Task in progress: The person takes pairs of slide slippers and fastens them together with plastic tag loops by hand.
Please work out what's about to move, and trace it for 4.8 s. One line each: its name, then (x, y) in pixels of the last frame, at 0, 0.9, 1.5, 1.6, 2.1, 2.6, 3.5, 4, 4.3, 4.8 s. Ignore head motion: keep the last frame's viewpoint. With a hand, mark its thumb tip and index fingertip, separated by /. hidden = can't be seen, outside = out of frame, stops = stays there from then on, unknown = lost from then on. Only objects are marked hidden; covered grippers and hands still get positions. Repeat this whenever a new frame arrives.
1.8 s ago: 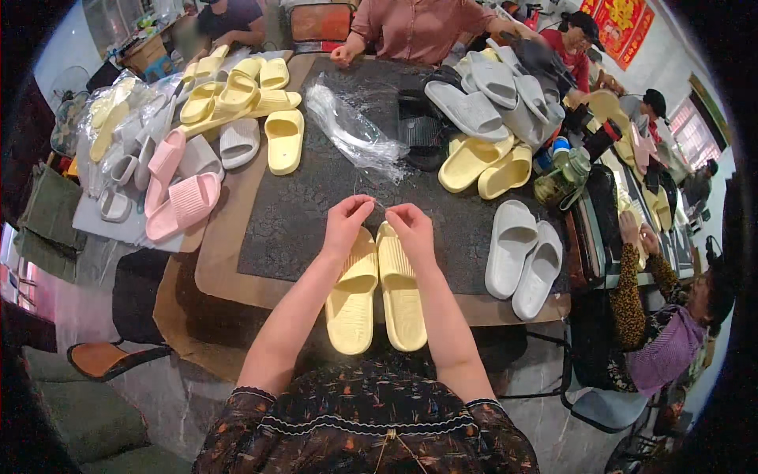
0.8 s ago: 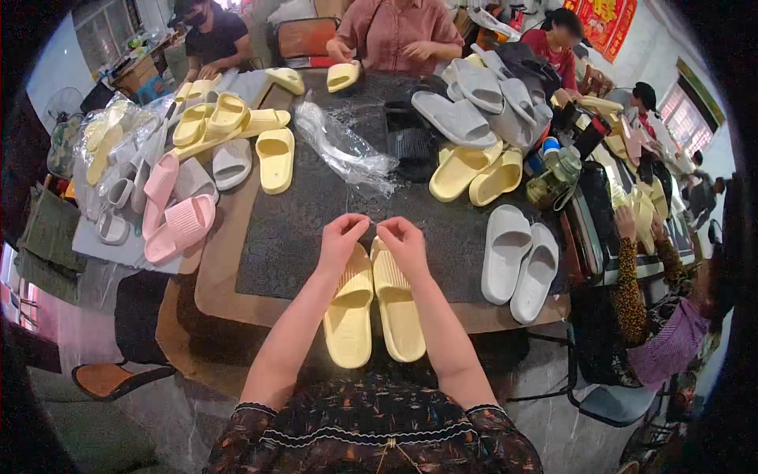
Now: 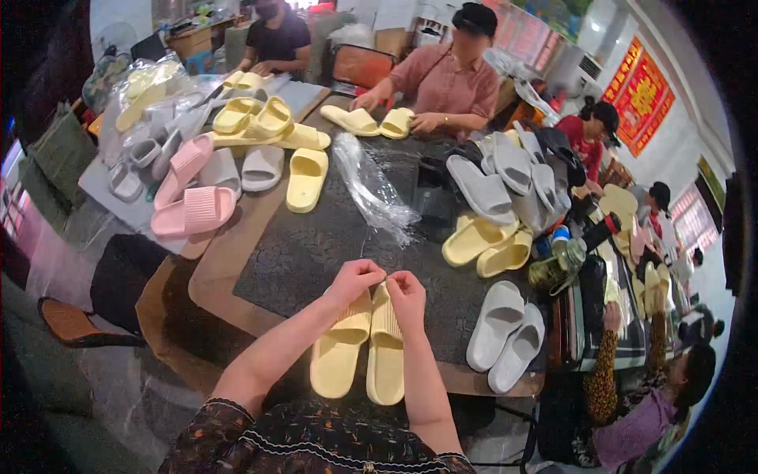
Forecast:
thin plastic tag loop: (386, 277) (394, 272) (369, 274) (396, 278) (390, 274) (392, 275) (395, 272) stops
left hand: (383, 275)/(382, 277) (389, 271)/(389, 272) (369, 273)/(369, 274) (389, 277)/(390, 278) (385, 274)/(386, 274) (386, 263)/(391, 250) (213, 423)/(224, 434) (253, 415)/(252, 421) (277, 417)/(263, 418) (402, 273)/(396, 256)
right hand: (389, 280)/(390, 279) (396, 274)/(395, 275) (373, 276)/(373, 275) (397, 279)/(396, 279) (392, 276)/(392, 277) stops

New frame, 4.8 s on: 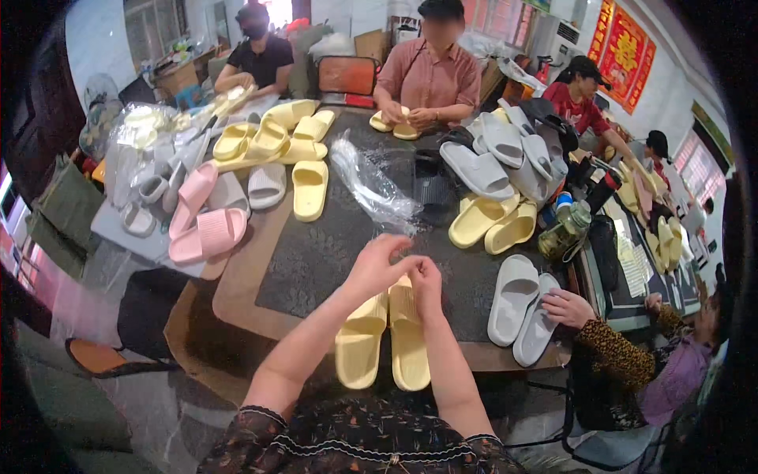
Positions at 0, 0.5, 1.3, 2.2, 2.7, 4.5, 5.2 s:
yellow slide slipper: (361, 337) (361, 337) (361, 337) (361, 337) (361, 337) (361, 337) (351, 321)
left hand: (415, 260)/(407, 244) (397, 262)/(398, 260) (399, 266)/(401, 267) (399, 267)/(401, 269) (400, 263)/(402, 264) (399, 261)/(402, 262) (304, 227)/(288, 201)
right hand: (409, 262)/(409, 264) (405, 265)/(406, 266) (404, 269)/(404, 271) (403, 268)/(402, 270) (403, 266)/(404, 268) (405, 266)/(408, 263) (383, 332)/(407, 334)

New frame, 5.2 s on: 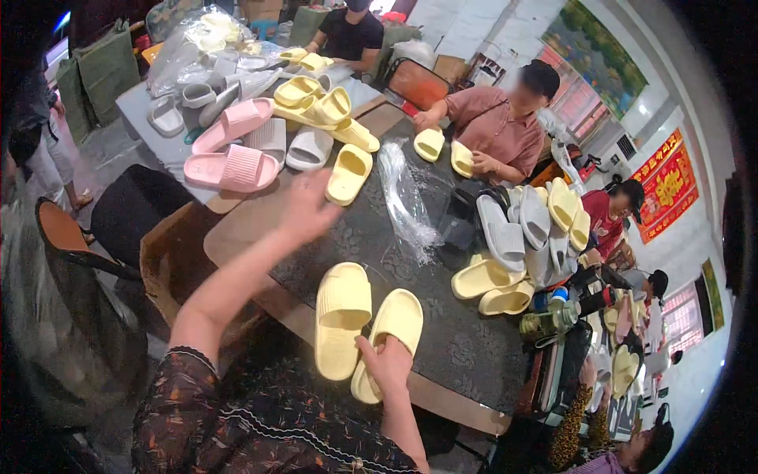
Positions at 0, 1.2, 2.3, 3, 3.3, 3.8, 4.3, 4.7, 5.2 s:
yellow slide slipper: (342, 320) (474, 364) (489, 358) stops
yellow slide slipper: (390, 342) (497, 383) (505, 377) stops
pink slide slipper: (235, 124) (309, 275) (364, 338) (355, 319) stops
pink slide slipper: (232, 169) (299, 327) (404, 345) (394, 340) (394, 340) (397, 342) (399, 342) stops
thin plastic tag loop: hidden hidden hidden hidden hidden (406, 297) (394, 367) (376, 353) (363, 373)
left hand: (330, 209)/(327, 178) (299, 276)/(300, 264) (373, 352)/(378, 335) (381, 262)/(376, 248) (380, 254)/(377, 249) (396, 307)/(398, 303) (372, 380)/(387, 379) (362, 354)/(370, 351) (346, 372)/(355, 370)
right hand: (360, 340)/(380, 350) (489, 365)/(491, 375) (408, 336)/(419, 322) (421, 332)/(421, 328) (417, 330)/(417, 329) (418, 335)/(424, 332) (420, 336)/(420, 335) (413, 281)/(421, 276) (407, 242)/(409, 246)

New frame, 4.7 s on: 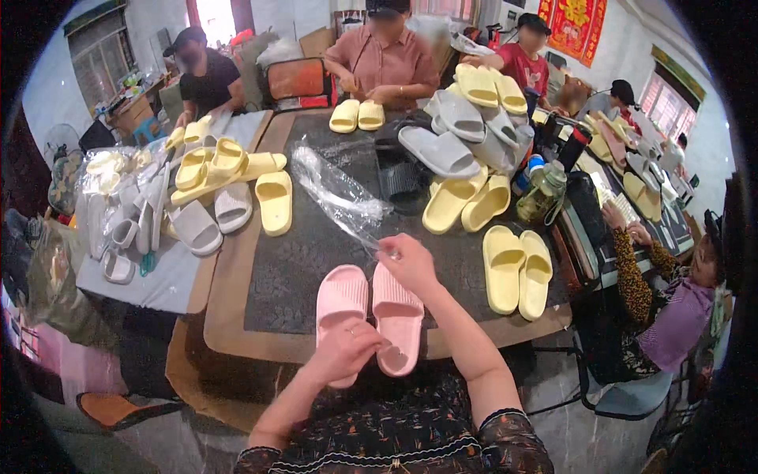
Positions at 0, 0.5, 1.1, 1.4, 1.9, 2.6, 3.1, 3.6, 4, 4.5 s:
pink slide slipper: (341, 320) (341, 320) (341, 320) (341, 320) (354, 327) stops
thin plastic tag loop: (390, 339) (389, 364) (354, 307) (367, 348) (357, 325) (354, 305) (390, 293) (379, 252) stops
left hand: (378, 348)/(383, 341) (374, 371)/(379, 365) (343, 337)/(347, 330) (353, 338)/(355, 330) (346, 305)/(338, 284) (359, 282)/(351, 283) (368, 266)/(358, 257) (361, 238)/(364, 237) (367, 248)/(369, 246) (372, 250)/(374, 248)
right hand: (385, 253)/(389, 243) (368, 219)/(372, 220) (357, 293)/(356, 291) (376, 356)/(374, 357) (361, 331)/(363, 339) (358, 322)/(363, 326) (414, 307)/(408, 311) (397, 249)/(397, 245) (382, 259)/(381, 256) (383, 257)/(382, 253)

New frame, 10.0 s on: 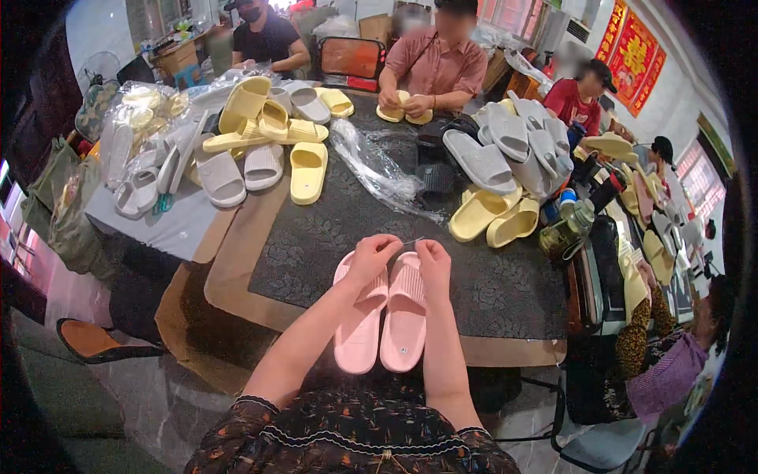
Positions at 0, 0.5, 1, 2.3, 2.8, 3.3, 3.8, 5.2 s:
pink slide slipper: (359, 315) (359, 315) (359, 315) (359, 315) (359, 315) (421, 334) (518, 280) (515, 282)
pink slide slipper: (404, 314) (404, 314) (404, 314) (404, 314) (413, 313) (455, 301) (545, 286) (543, 300)
yellow slide slipper: (308, 172) (308, 172) (308, 172) (308, 172) (308, 172) (308, 172) (315, 171) (408, 340)
yellow slide slipper: (298, 133) (298, 133) (298, 133) (298, 133) (298, 133) (298, 133) (298, 133) (359, 265)
left hand: (399, 245)/(399, 241) (402, 245)/(402, 242) (397, 249)/(396, 247) (402, 247)/(402, 246) (398, 235)/(399, 236) (376, 237)/(363, 215) (320, 169)/(311, 147) (347, 250)/(354, 225)
right hand: (418, 243)/(415, 245) (415, 246)/(413, 247) (415, 247)/(413, 249) (425, 245)/(423, 244) (391, 317)/(400, 309) (447, 322)/(451, 312) (538, 281)/(543, 287) (431, 345)/(449, 326)

